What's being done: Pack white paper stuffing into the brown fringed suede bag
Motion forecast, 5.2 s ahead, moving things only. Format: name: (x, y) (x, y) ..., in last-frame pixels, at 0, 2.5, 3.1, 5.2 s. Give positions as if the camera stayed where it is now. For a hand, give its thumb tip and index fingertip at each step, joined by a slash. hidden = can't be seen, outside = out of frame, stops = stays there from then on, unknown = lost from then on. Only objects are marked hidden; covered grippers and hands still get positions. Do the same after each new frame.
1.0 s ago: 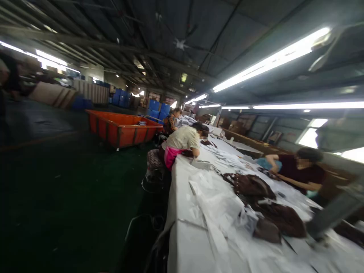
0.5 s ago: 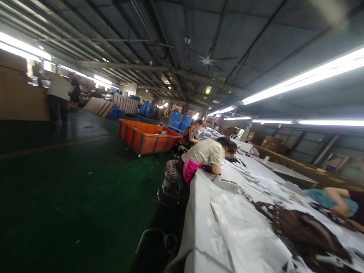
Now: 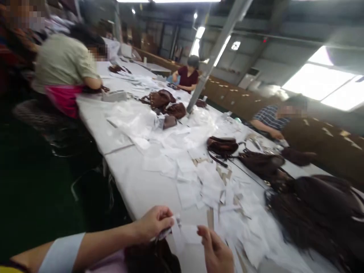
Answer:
brown fringed suede bag: (152, 258) outside outside outside
white paper wrapping: (175, 230) (177, 242) (179, 253) (172, 258)
left hand: (178, 218)/(174, 222) (186, 237)/(182, 241) (187, 248)/(186, 248) (177, 243)/(178, 227)

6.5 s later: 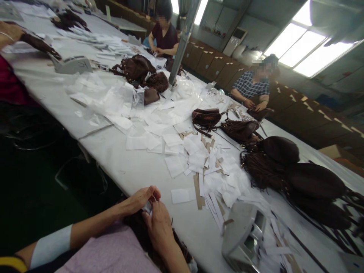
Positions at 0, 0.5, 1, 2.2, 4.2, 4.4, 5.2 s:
brown fringed suede bag: (145, 237) (155, 241) (156, 225) (180, 171) (166, 205) (167, 208) (169, 210)
white paper wrapping: (148, 207) (158, 211) (187, 184) (173, 163) stops
white paper sheet: (181, 196) (181, 196) hidden hidden (175, 190) (181, 190) (183, 190)
left hand: (154, 186)/(160, 199) (155, 194)/(154, 196) (174, 155)/(172, 159) (196, 170)/(189, 175) (175, 193)/(178, 191) (177, 192)/(181, 189) (184, 189)/(183, 189)
right hand: (147, 214)/(150, 204) (202, 252)/(199, 237) (209, 220)/(212, 207) unknown

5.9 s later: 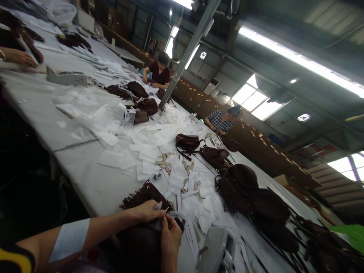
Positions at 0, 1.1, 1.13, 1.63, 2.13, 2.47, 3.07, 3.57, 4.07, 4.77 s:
brown fringed suede bag: (145, 231) (144, 231) (144, 231) (144, 232) (139, 238) (137, 238) (144, 223) (170, 215) (171, 213) (169, 212)
white paper sheet: (162, 211) (161, 214) (161, 214) (162, 209) (156, 219) (152, 217) (157, 215) (176, 205) (174, 208) (171, 211)
left hand: (166, 211)/(159, 214) (163, 216)/(160, 220) (164, 215)/(160, 220) (165, 208)/(163, 212) (162, 218)/(158, 224) (159, 221)/(156, 223) (162, 213)/(161, 212) (178, 204)/(174, 206) (176, 204)/(172, 206) (173, 205)/(172, 206)
right hand: (165, 214)/(164, 214) (161, 225)/(159, 222) (160, 225)/(158, 222) (172, 219)/(163, 223) (157, 222)/(155, 227) (153, 220)/(151, 226) unknown

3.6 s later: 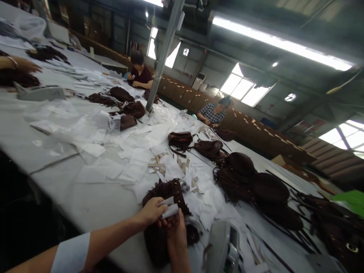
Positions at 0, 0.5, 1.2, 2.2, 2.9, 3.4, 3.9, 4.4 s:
brown fringed suede bag: (164, 220) (164, 218) (163, 217) (164, 218) (163, 217) (164, 221) (163, 227) (162, 231)
white paper sheet: (169, 208) (167, 211) (165, 215) (165, 220) (167, 220) (169, 224) (170, 223) (166, 227)
left hand: (171, 207)/(168, 209) (169, 207)/(165, 210) (166, 209)/(166, 210) (167, 216)/(165, 214) (165, 222)/(169, 222) (171, 217)/(170, 220) (173, 221)/(165, 229) (170, 226)/(162, 233)
right hand: (179, 209)/(169, 214) (170, 211)/(167, 220) (170, 209)/(167, 222) (170, 214)/(166, 220) (170, 212)/(169, 221) (175, 213)/(173, 223) unknown

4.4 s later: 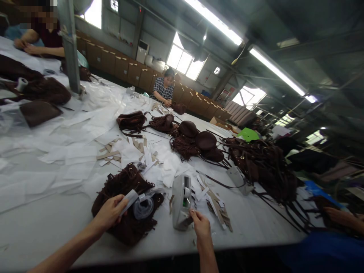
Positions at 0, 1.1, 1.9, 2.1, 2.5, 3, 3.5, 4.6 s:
brown fringed suede bag: (126, 205) (121, 203) (121, 201) (118, 205) (119, 203) (122, 207) (123, 207) (120, 202)
white paper sheet: (129, 200) (129, 203) (126, 199) (127, 206) (123, 205) (124, 208) (124, 208) (124, 205)
left hand: (132, 197)/(128, 206) (129, 205)/(127, 211) (122, 195)/(124, 202) (128, 201)/(125, 209) (122, 207)/(120, 214) (124, 208)/(120, 217) (124, 209)/(120, 218) (122, 209)/(124, 214)
right hand: (190, 208)/(188, 212) (137, 198)/(135, 207) (131, 199)/(132, 198) (124, 216)/(134, 192) (126, 211)/(132, 194) (188, 208)/(187, 210) (188, 225)/(187, 226) (124, 205)/(125, 218)

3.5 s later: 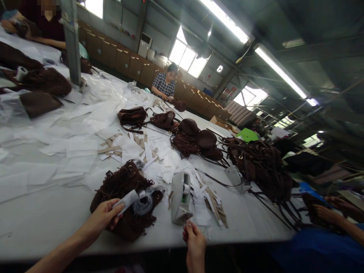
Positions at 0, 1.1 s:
right hand: (187, 219)/(186, 221) (126, 198)/(127, 211)

